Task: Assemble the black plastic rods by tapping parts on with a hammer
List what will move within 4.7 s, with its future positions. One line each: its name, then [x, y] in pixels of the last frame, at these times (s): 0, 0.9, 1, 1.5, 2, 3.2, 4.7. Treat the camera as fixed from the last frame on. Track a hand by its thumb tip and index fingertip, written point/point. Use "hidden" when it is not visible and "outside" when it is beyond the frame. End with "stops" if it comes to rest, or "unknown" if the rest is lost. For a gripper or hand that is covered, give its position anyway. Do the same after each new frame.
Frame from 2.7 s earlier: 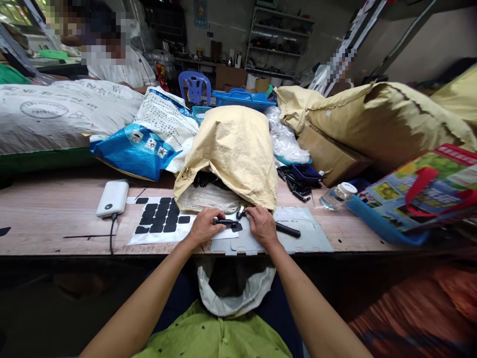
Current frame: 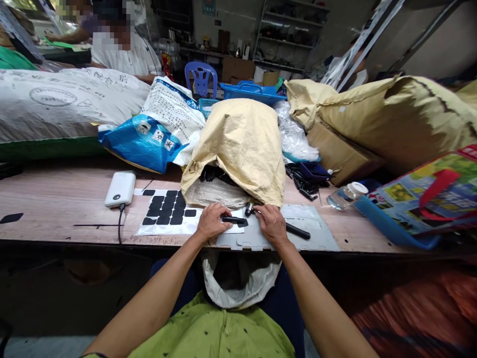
small hammer with black handle: [279, 224] [280, 223] [280, 223] [280, 223] [279, 223] [267, 231] [281, 223]
black plastic rod: hidden hidden hidden hidden [228, 205] [229, 217] [230, 219]
left hand: [230, 223]/[230, 217] [234, 279]/[235, 273] [239, 280]/[239, 275] [210, 174]/[203, 173] [230, 206]/[230, 201] [233, 221]/[231, 217] [230, 223]/[229, 217]
right hand: [258, 213]/[254, 208] [258, 213]/[254, 208] [258, 213]/[254, 208] [257, 213]/[254, 208] [257, 213]/[254, 208] [242, 217]/[235, 211] [259, 214]/[255, 210]

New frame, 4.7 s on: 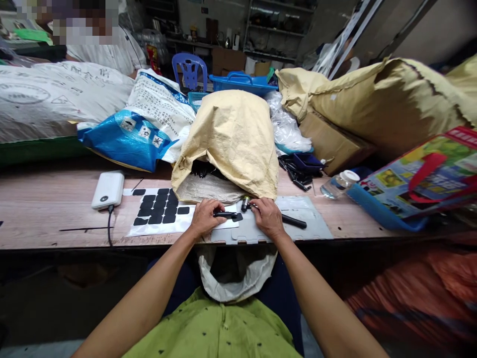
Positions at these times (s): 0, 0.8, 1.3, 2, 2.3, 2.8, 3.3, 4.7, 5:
small hammer with black handle: [276, 215] [276, 216] [277, 215] [276, 214] [276, 215] [277, 215] [266, 224] [274, 213] [275, 213]
black plastic rod: hidden hidden hidden hidden [226, 201] [228, 215] [226, 214] [225, 216] [237, 268]
right hand: [254, 207]/[250, 203] [254, 207]/[251, 203] [254, 207]/[251, 204] [254, 208]/[251, 203] [254, 208]/[251, 203] [255, 207]/[251, 204] [242, 211]/[235, 204] [253, 207]/[248, 202] [253, 207]/[249, 202]

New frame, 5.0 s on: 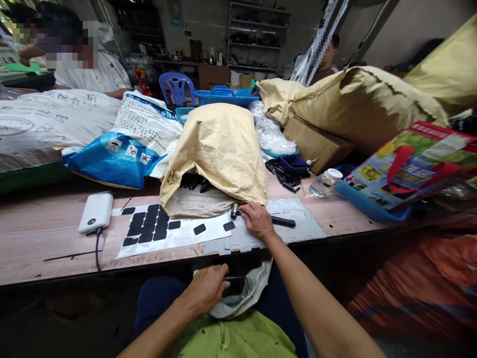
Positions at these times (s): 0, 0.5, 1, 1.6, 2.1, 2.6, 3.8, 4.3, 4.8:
small hammer with black handle: [265, 218] [266, 218] [265, 217] [265, 218] [250, 231] [254, 236] [262, 220] stops
black plastic rod: hidden hidden [202, 192] [218, 225] [217, 224] [216, 225] hidden hidden hidden
left hand: [227, 281]/[229, 277] [226, 229]/[222, 232] [204, 196]/[200, 194] [218, 228]/[217, 224] [220, 229]/[216, 224] [219, 229]/[218, 224] [226, 280]/[225, 277] [216, 202]/[212, 205] [210, 211]/[207, 208]
right hand: [244, 214]/[239, 209] [243, 214]/[240, 209] [243, 214]/[240, 210] [244, 213]/[240, 209] [225, 223]/[218, 215] [232, 223]/[225, 217] [240, 215]/[236, 210] stops

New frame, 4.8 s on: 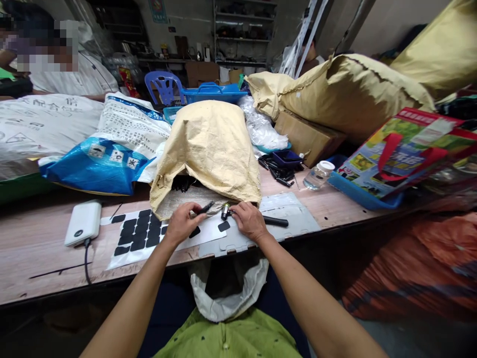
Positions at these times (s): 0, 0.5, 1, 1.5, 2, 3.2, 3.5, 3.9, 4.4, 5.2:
small hammer with black handle: [257, 218] [259, 216] [244, 231] [250, 233] [259, 220] [259, 219] [260, 221] [276, 212] [274, 216] [261, 214]
black plastic rod: [203, 210] [213, 226] [212, 225] [211, 226] [212, 226] hidden hidden hidden hidden hidden
left hand: [204, 213]/[201, 210] [214, 229]/[211, 224] [213, 229]/[210, 225] [213, 228]/[211, 224] [214, 230]/[211, 225] [221, 278]/[227, 269] [235, 276]/[237, 274] [222, 209]/[225, 208] [231, 196]/[228, 192] [215, 228]/[213, 222]
right hand: [234, 215]/[231, 210] [235, 213]/[230, 209] [217, 221]/[211, 216] [225, 219]/[220, 215] [235, 215]/[230, 211] [235, 215]/[232, 210] [236, 213]/[232, 209] [255, 194]/[251, 190] [253, 198]/[250, 193] [240, 210]/[235, 205]

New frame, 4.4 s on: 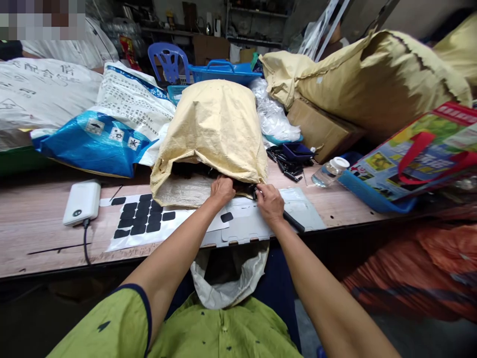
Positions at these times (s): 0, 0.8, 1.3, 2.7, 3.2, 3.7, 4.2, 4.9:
small hammer with black handle: [280, 211] [267, 208] [268, 209] [261, 217] [263, 213] stops
black plastic rod: hidden [217, 213] [217, 213] [217, 216] [215, 216] [231, 242] hidden hidden
left hand: [236, 187]/[234, 183] [218, 218]/[216, 212] [216, 218]/[215, 213] [212, 219]/[213, 216] [210, 220]/[211, 215] [226, 248]/[228, 243] [222, 276]/[223, 267] [196, 174]/[192, 177]
right hand: [259, 191]/[257, 185] [245, 202]/[240, 197] [245, 202]/[242, 199] [236, 204]/[232, 200] [241, 202]/[239, 199] stops

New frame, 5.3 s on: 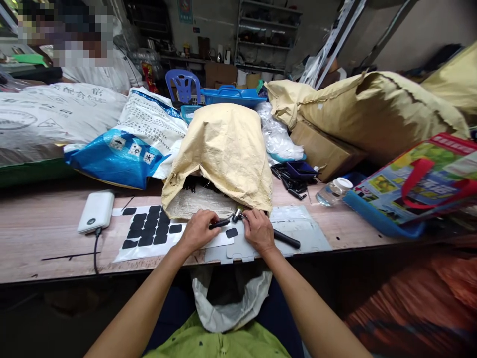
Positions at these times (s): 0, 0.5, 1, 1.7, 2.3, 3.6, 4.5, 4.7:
small hammer with black handle: [269, 231] [268, 231] [255, 241] [264, 244] [268, 236] stops
black plastic rod: hidden hidden hidden hidden hidden hidden [199, 192] [206, 206]
left hand: [217, 227]/[216, 224] [220, 233]/[218, 229] [217, 234]/[216, 230] [217, 234]/[217, 230] [216, 234]/[215, 228] [230, 296]/[228, 290] [201, 197]/[199, 191] [209, 210]/[207, 200]
right hand: [245, 220]/[243, 216] [246, 219]/[243, 215] [231, 225]/[225, 220] [240, 226]/[235, 220] [245, 225]/[241, 220] [244, 225]/[241, 220] unknown

